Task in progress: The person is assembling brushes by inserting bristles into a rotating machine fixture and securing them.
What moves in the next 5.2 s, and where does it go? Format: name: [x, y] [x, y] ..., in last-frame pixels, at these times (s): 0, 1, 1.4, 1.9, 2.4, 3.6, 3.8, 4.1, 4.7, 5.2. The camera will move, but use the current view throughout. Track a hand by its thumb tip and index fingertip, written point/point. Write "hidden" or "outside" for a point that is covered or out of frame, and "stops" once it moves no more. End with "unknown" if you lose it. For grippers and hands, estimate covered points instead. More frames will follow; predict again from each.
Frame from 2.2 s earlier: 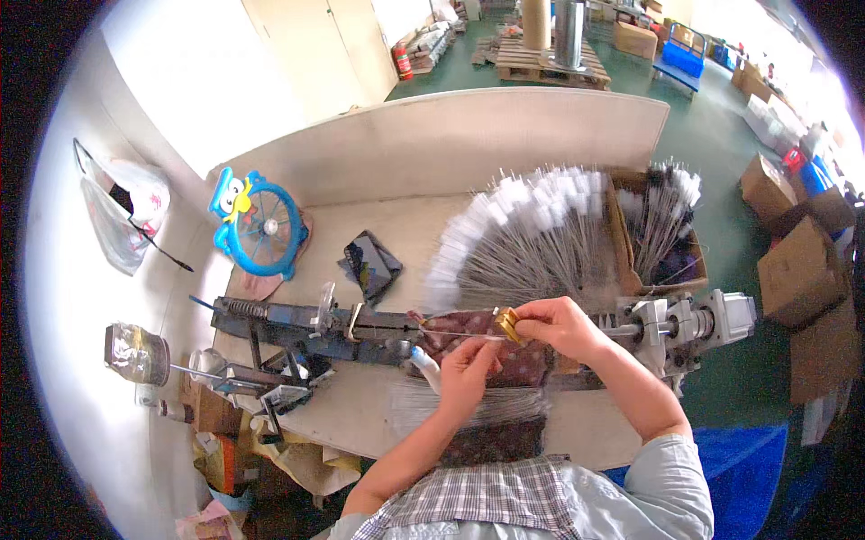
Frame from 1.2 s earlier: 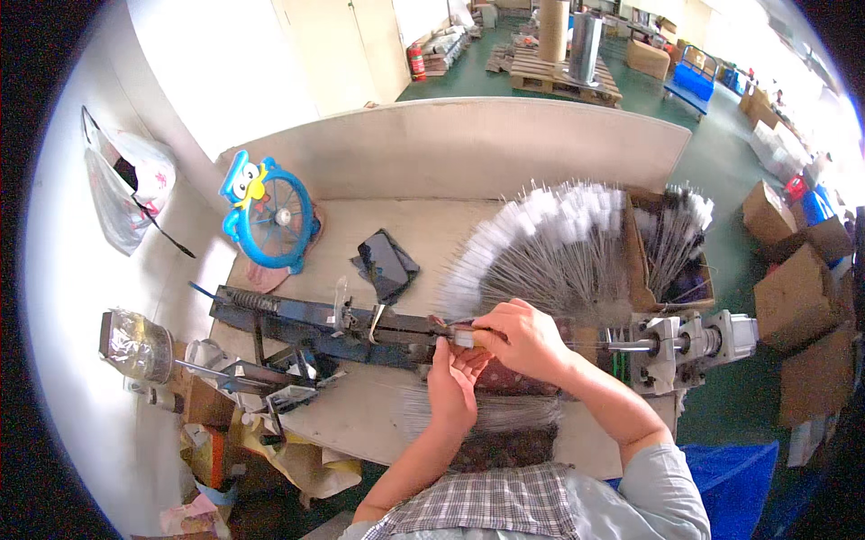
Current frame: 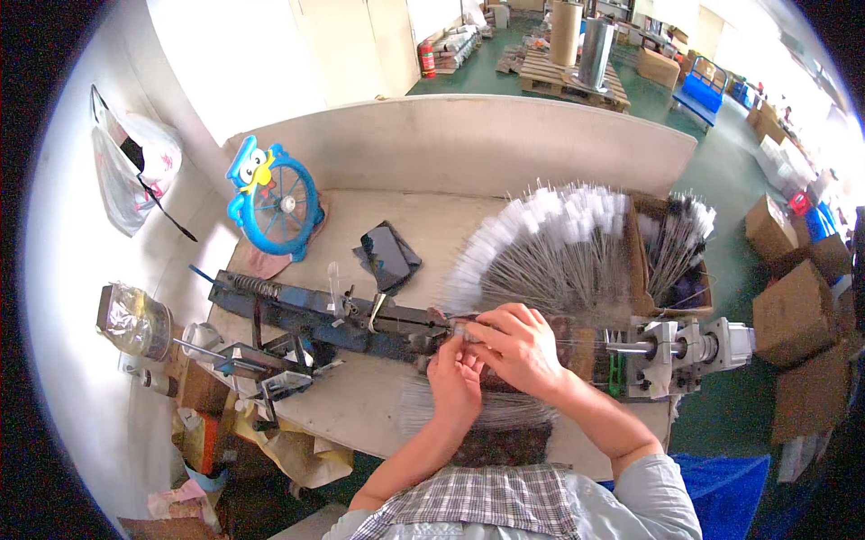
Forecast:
white-wrapped lever handle: [456, 358] [456, 358] [456, 358] [456, 358] [456, 358] [453, 374] [411, 351] [425, 367] stops
white-bristled wire brush: [461, 331] [467, 330] [470, 331] [472, 335] [508, 332] [508, 332] [508, 332] [508, 332] [484, 320] hidden
white-bristled wire brush: hidden hidden hidden hidden hidden hidden hidden hidden [539, 290] [459, 333]
left hand: [458, 338]/[460, 342] [463, 340]/[462, 337] [460, 341]/[459, 341] [428, 335]/[460, 328] [445, 363]/[458, 350] [462, 371]/[462, 366] [396, 333]/[423, 340] [454, 385]/[476, 405] [522, 328]/[523, 326] [483, 391]/[481, 383]
right hand: [480, 349]/[475, 329] [487, 350]/[485, 331] [484, 349]/[482, 330] [506, 354]/[507, 333] [523, 381]/[528, 369] [568, 399]/[564, 392] [574, 406]/[570, 396] [659, 363]/[652, 352] [594, 331]/[590, 320] [464, 342]/[474, 338]

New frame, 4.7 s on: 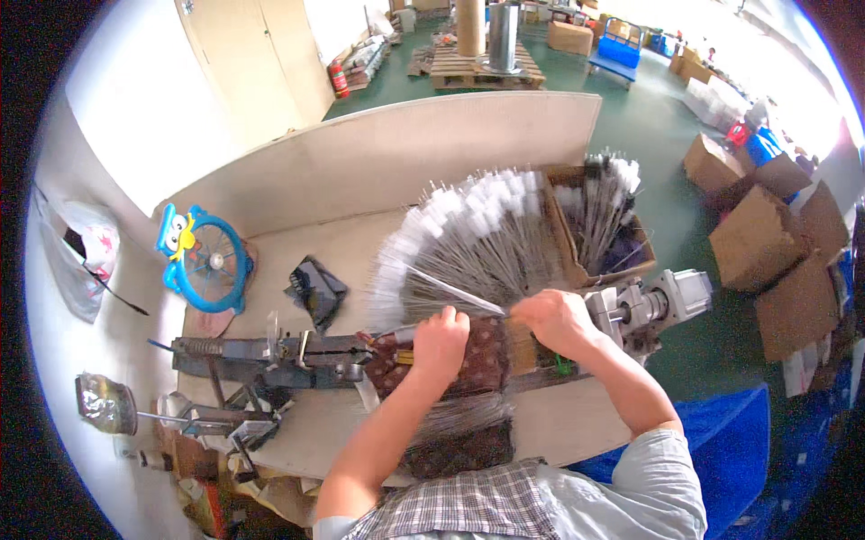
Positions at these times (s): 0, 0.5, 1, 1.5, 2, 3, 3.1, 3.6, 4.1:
small brass comb tool: [404, 356] [404, 356] [404, 356] [404, 356] [414, 388] [444, 354] [441, 367] [391, 342] hidden
white-wrapped lever handle: [366, 391] [366, 391] [396, 386] [385, 387] stops
white-bristled wire brush: [457, 292] [384, 353] [376, 349] [414, 349] [414, 349] [427, 345] [418, 344] [392, 349] [390, 348]
left hand: [456, 331]/[456, 329] [430, 402]/[427, 395] [378, 378]/[393, 391] [400, 379]/[402, 378] [301, 411]/[310, 413] [427, 353]/[435, 352] [416, 354]/[423, 351] [388, 355]/[402, 361] [368, 358]/[390, 350]
right hand: [523, 319]/[517, 309] [392, 361]/[401, 355] [383, 356]/[389, 352] [426, 394]/[420, 390] [424, 386]/[416, 380] [457, 354]/[451, 341] [459, 361]/[451, 348] [407, 347]/[408, 340] [390, 366]/[390, 339]

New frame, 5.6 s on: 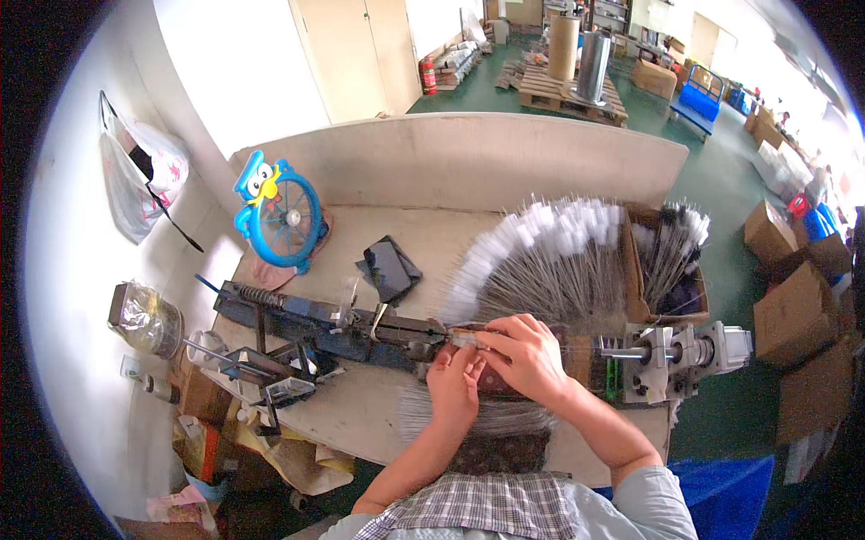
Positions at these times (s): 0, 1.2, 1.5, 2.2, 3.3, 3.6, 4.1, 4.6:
white-wrapped lever handle: [447, 374] [447, 374] [447, 374] [447, 374] [428, 362] [458, 370] stops
white-bristled wire brush: [464, 339] [462, 335] [469, 344] [494, 337] [494, 337] [494, 337] [485, 335] hidden
white-bristled wire brush: hidden hidden hidden hidden hidden hidden [531, 297] [450, 339]
left hand: [466, 347]/[464, 344] [461, 345]/[463, 339] [424, 348]/[460, 339] [297, 405]/[313, 409] [416, 348]/[444, 358] [439, 394]/[472, 419] [525, 346]/[527, 341] [478, 382]/[485, 397]
right hand: [488, 354]/[484, 338] [483, 355]/[479, 335] [500, 360]/[498, 348] [540, 404]/[533, 396] [548, 411]/[543, 400] [624, 351]/[618, 345] [589, 330]/[587, 317] [460, 350]/[464, 347]

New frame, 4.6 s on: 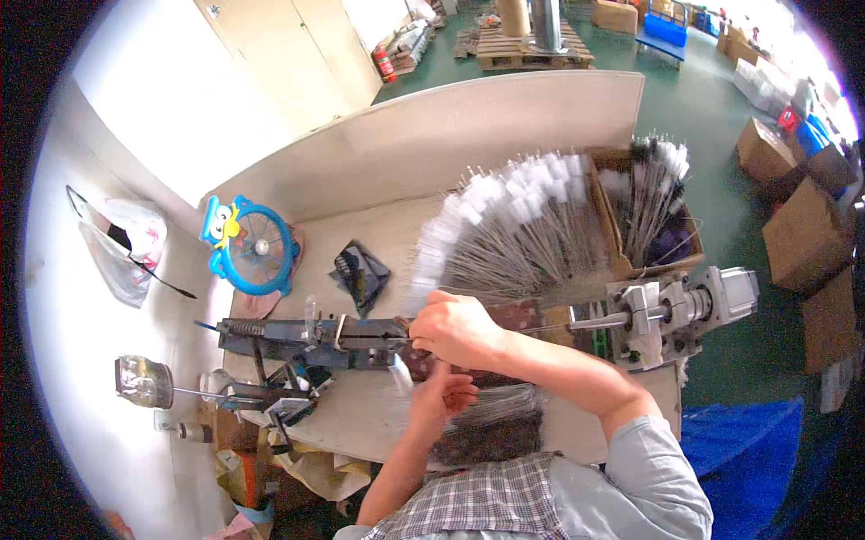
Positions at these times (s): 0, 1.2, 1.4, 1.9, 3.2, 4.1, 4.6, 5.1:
small brass comb tool: [443, 345] [443, 345] [443, 345] [451, 367] [416, 328] hidden hidden hidden
white-bristled wire brush: [411, 337] [458, 335] [458, 335] [458, 335] [422, 334] stops
left hand: [455, 372]/[468, 386] [437, 388]/[415, 368] [349, 388]/[353, 388] [323, 396]/[331, 397] [425, 342]/[433, 345] [419, 343]/[425, 346] [427, 343]/[425, 339] [423, 344]/[428, 338]
right hand: [422, 347]/[427, 343] [424, 418]/[414, 407] [453, 393]/[447, 383] [469, 366]/[466, 354] [436, 330]/[444, 327] [434, 347]/[426, 332] [442, 349]/[429, 333] [440, 346]/[432, 328]

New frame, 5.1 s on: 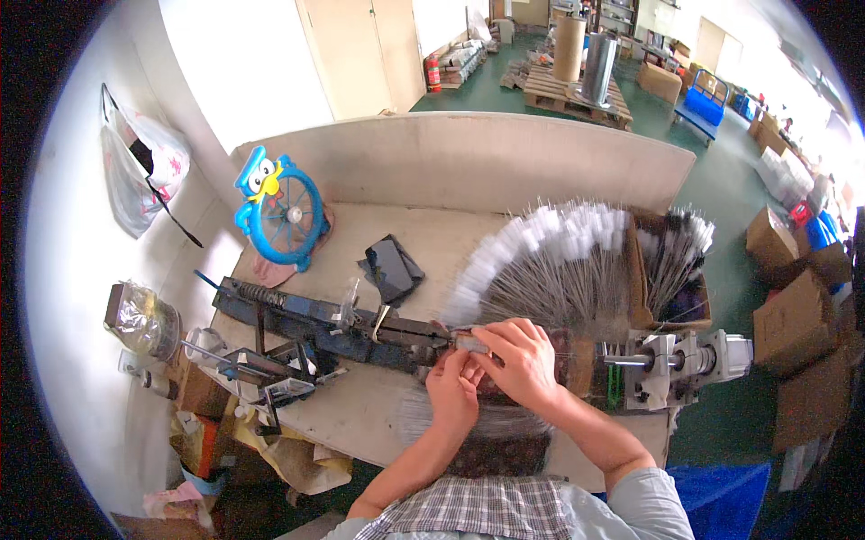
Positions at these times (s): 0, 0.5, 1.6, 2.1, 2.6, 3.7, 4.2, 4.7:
white-wrapped lever handle: [448, 379] [448, 379] [448, 379] [448, 379] [448, 379] [448, 379] [448, 379] [420, 370]
white-bristled wire brush: [468, 342] [469, 341] [487, 344] stops
left hand: [458, 351]/[464, 346] [466, 351]/[465, 350] [468, 361]/[474, 352] [289, 423]/[283, 416] [335, 385]/[327, 377] [240, 412]/[255, 416] [358, 410]/[363, 401] [408, 347]/[441, 361]
right hand: [480, 356]/[479, 336] [485, 357]/[483, 343] [524, 381]/[524, 371] [525, 398]/[532, 392] [529, 398]/[539, 395] [535, 410]/[541, 405] [545, 411]/[549, 408] [561, 403]/[557, 399]

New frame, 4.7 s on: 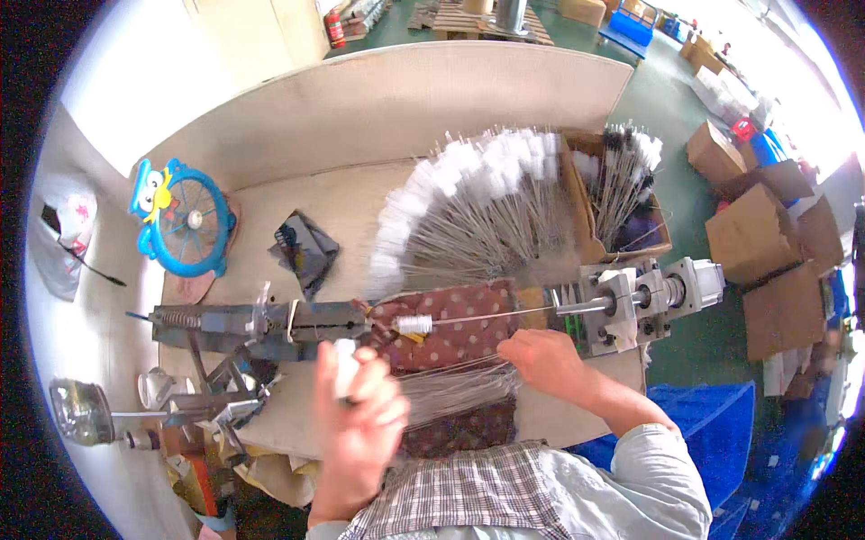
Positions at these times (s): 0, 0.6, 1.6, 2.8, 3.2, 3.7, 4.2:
small brass comb tool: [411, 336] [411, 336] [411, 336] [411, 336] [404, 324] [416, 346] [432, 324]
white-wrapped lever handle: [345, 369] [367, 375] [367, 375] [395, 359] [380, 354] [383, 363] [383, 363]
white-bristled wire brush: [415, 324] [432, 339] hidden hidden hidden hidden hidden
folded metal brush wire: [453, 366] hidden [458, 288] [385, 314] [439, 303] stops
left hand: [322, 348]/[358, 359] [506, 315]/[508, 301] [427, 394]/[425, 381] [397, 346]/[405, 348] [407, 356]/[390, 353] [263, 387]/[278, 387] [317, 387]/[322, 385]
right hand: [516, 361]/[510, 357] [518, 375]/[512, 369] [533, 315]/[532, 305] [393, 326]/[389, 315] [413, 331]/[405, 315] [422, 348]/[415, 333] [445, 325]/[434, 309]

